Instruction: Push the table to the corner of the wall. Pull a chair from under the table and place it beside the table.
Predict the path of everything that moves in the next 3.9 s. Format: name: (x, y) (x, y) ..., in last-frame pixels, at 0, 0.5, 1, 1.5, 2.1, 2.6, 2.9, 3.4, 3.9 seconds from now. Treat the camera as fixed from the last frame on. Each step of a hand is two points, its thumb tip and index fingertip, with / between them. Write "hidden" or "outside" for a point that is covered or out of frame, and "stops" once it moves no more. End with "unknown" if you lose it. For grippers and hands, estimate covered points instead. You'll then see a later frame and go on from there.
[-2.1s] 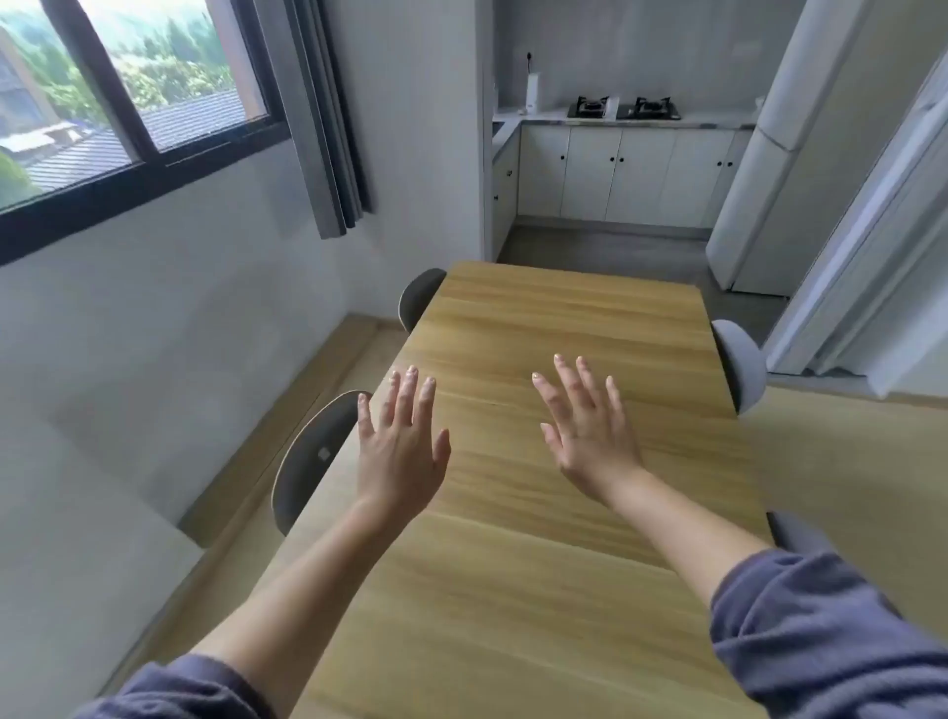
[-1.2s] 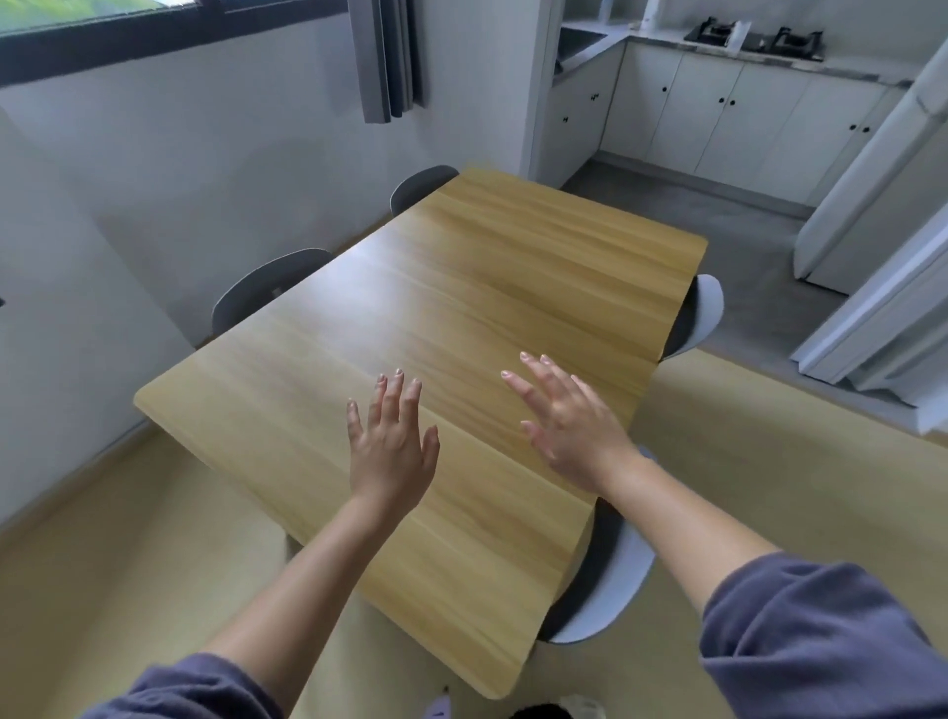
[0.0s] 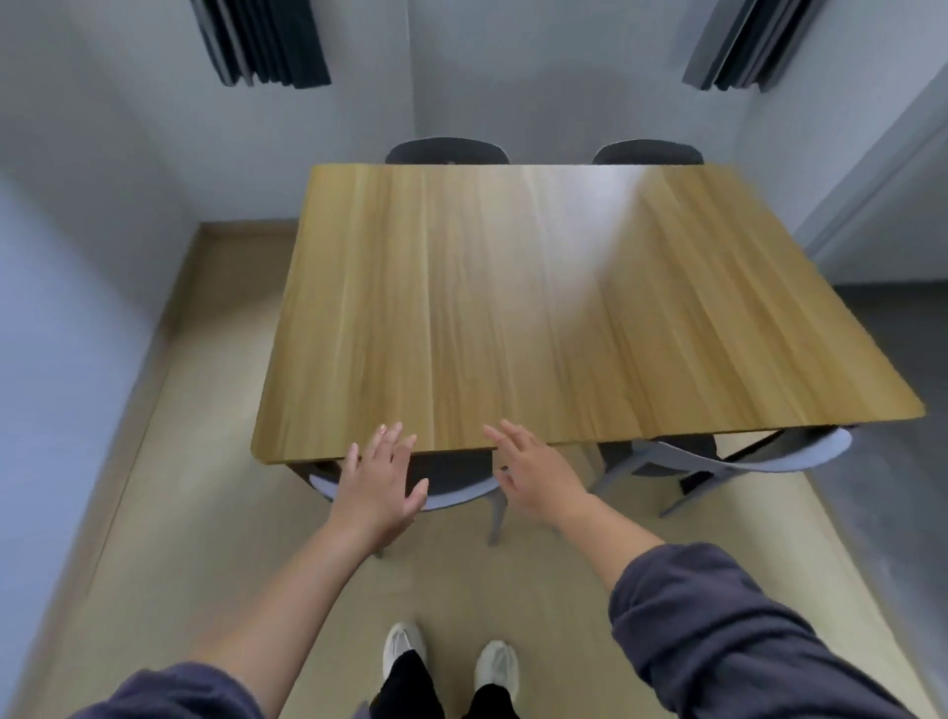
gray plastic chair: (441, 480) (426, 483) (425, 511) (423, 541) (439, 602) (452, 672) (452, 712) outside outside
left hand: (423, 475)/(408, 434) (372, 533)/(391, 492) (394, 578)/(399, 553) (353, 652)/(383, 608) outside outside outside outside outside
right hand: (498, 467)/(487, 421) (508, 519)/(470, 479) (485, 560)/(460, 534) (495, 641)/(464, 615) (538, 715)/(505, 706) outside outside outside outside

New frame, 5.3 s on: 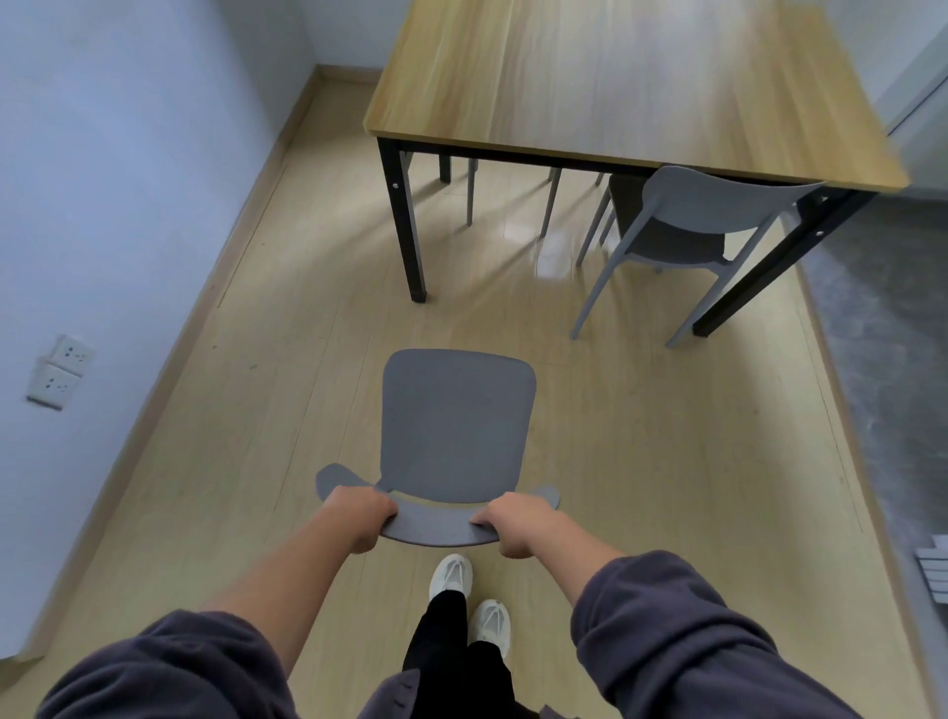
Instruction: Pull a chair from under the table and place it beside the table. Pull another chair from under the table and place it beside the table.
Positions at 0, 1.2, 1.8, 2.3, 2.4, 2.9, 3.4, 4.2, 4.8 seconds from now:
gray plastic chair: (453, 445) (385, 428) stops
gray plastic chair: (684, 228) (684, 228) (684, 228) (693, 241) (693, 241) (697, 249) (710, 270) (713, 335) (723, 388)
left hand: (362, 525)/(379, 520) (743, 277)/(734, 269) (731, 175)/(729, 163) (712, 189)/(705, 193) (715, 190)/(705, 195) (717, 225)/(706, 229) (736, 267)/(727, 276) (740, 349)/(727, 355) (763, 428)/(747, 430)
right hand: (515, 530)/(500, 535) (826, 290)/(809, 247) (789, 195)/(777, 164) (784, 196)/(756, 194) (787, 194)/(761, 199) (807, 218)/(796, 219) (832, 262)/(825, 266) (853, 356)/(857, 357) (885, 438)/(892, 444)

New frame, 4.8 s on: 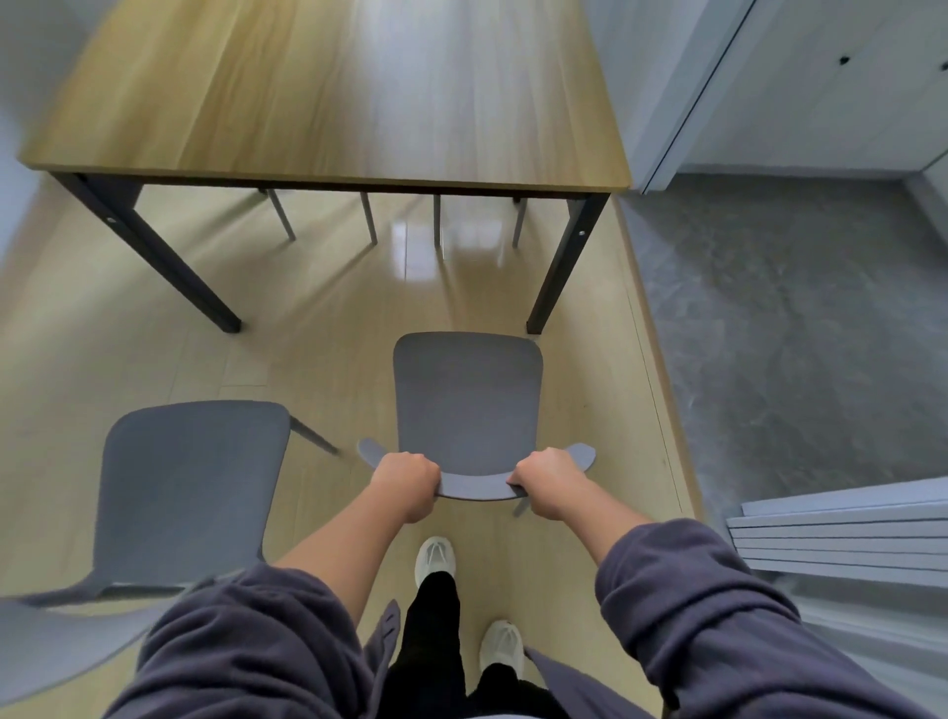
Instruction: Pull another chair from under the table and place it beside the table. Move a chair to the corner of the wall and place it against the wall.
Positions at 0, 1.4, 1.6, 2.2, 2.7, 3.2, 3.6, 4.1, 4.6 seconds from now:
gray plastic chair: (470, 415) (468, 488) (468, 488) hidden hidden hidden hidden hidden hidden
left hand: (425, 484)/(419, 485) (594, 525)/(580, 515) (662, 456)/(649, 458) (729, 203)/(729, 194) (715, 22)/(718, 24) outside outside outside outside
right hand: (539, 479)/(530, 491) (677, 535)/(652, 524) (758, 460)/(730, 455) (799, 190)/(777, 182) (778, 38)/(763, 30) outside outside outside outside

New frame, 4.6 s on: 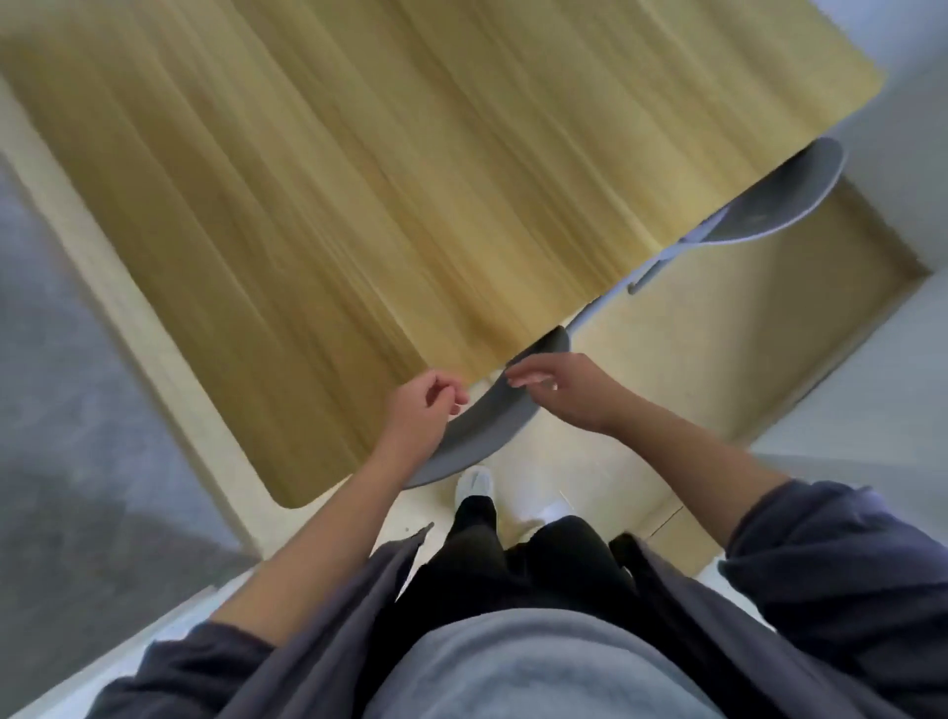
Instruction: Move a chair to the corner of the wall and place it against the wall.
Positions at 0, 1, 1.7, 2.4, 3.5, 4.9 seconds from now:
gray plastic chair: (489, 420) (489, 420) (467, 422) (500, 438) (574, 514) (633, 610)
left hand: (446, 391)/(466, 392) (491, 431)/(447, 435) (500, 435)/(495, 437) (563, 484)/(558, 487) (689, 619)/(686, 612) outside
right hand: (541, 379)/(507, 373) (543, 377)/(519, 389) (558, 368)/(512, 394) (597, 389)/(560, 426) (711, 503)/(674, 545) (808, 623)/(778, 671)

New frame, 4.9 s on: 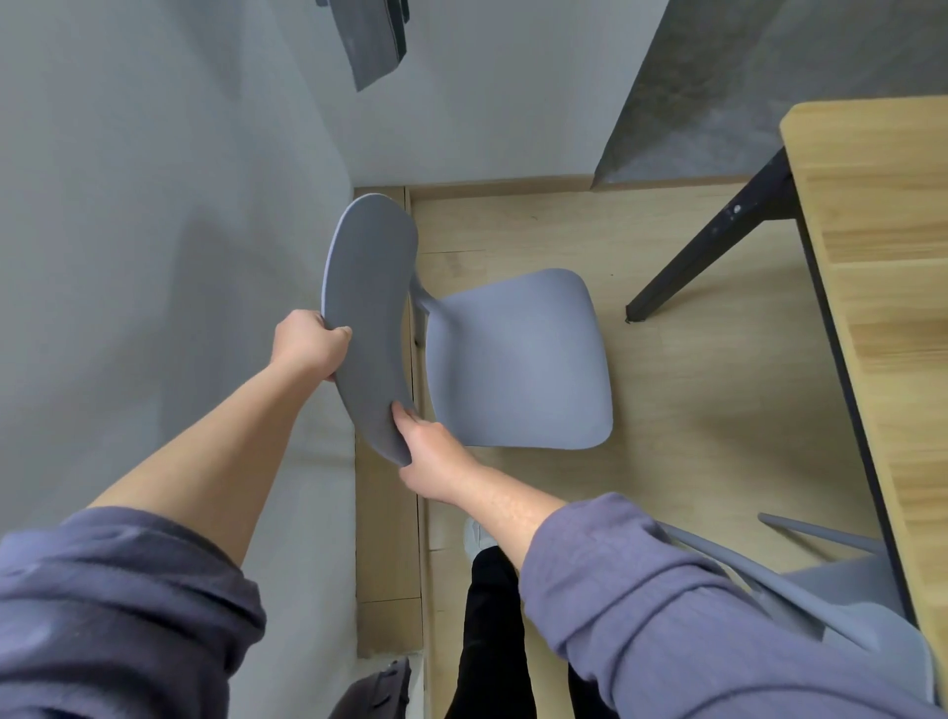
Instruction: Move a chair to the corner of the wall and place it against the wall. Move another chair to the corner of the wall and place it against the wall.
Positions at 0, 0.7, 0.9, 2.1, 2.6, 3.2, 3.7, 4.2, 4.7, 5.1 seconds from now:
gray plastic chair: (474, 353) (465, 356) (465, 355) (481, 372) stops
gray plastic chair with sticker: (844, 615) (844, 615) (844, 615) (844, 615) (844, 615) outside outside outside outside outside
left hand: (341, 329)/(342, 340) (327, 340)/(324, 345) (327, 343)/(315, 349) (611, 715)/(592, 670) outside outside outside outside outside outside
right hand: (415, 460)/(396, 402) (406, 465)/(387, 408) (446, 453)/(428, 404) (778, 714)/(759, 648) outside outside outside outside outside outside

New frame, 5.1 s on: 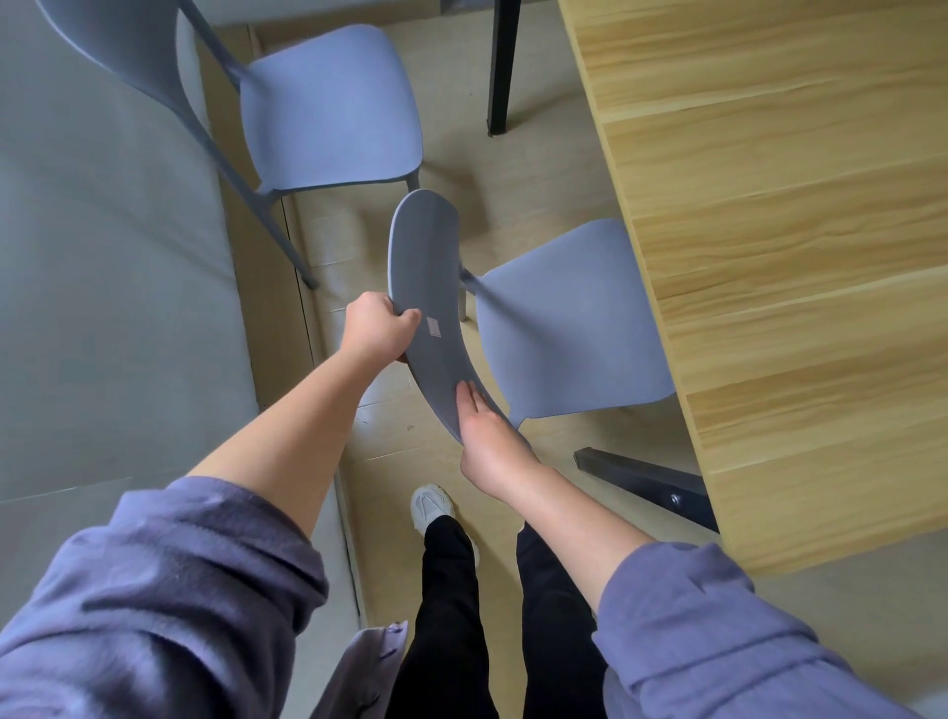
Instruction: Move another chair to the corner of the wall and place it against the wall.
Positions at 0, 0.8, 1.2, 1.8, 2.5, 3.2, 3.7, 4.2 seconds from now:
gray plastic chair with sticker: (529, 320) (513, 332) (504, 339) (429, 357) (372, 365) (350, 368) (344, 373) (340, 380)
left hand: (409, 314)/(407, 330) (403, 339)/(400, 360) (381, 344)/(379, 358) (260, 382)/(254, 394) (164, 391)/(161, 402) (115, 398)/(113, 407) (94, 389)/(75, 402) (99, 422)/(52, 372)
right hand: (487, 442)/(465, 376) (491, 459)/(460, 397) (472, 464)/(441, 404) (364, 502)/(330, 438) (281, 512)/(246, 447) (246, 523)/(205, 458) (216, 516)/(183, 449) (263, 493)/(221, 443)

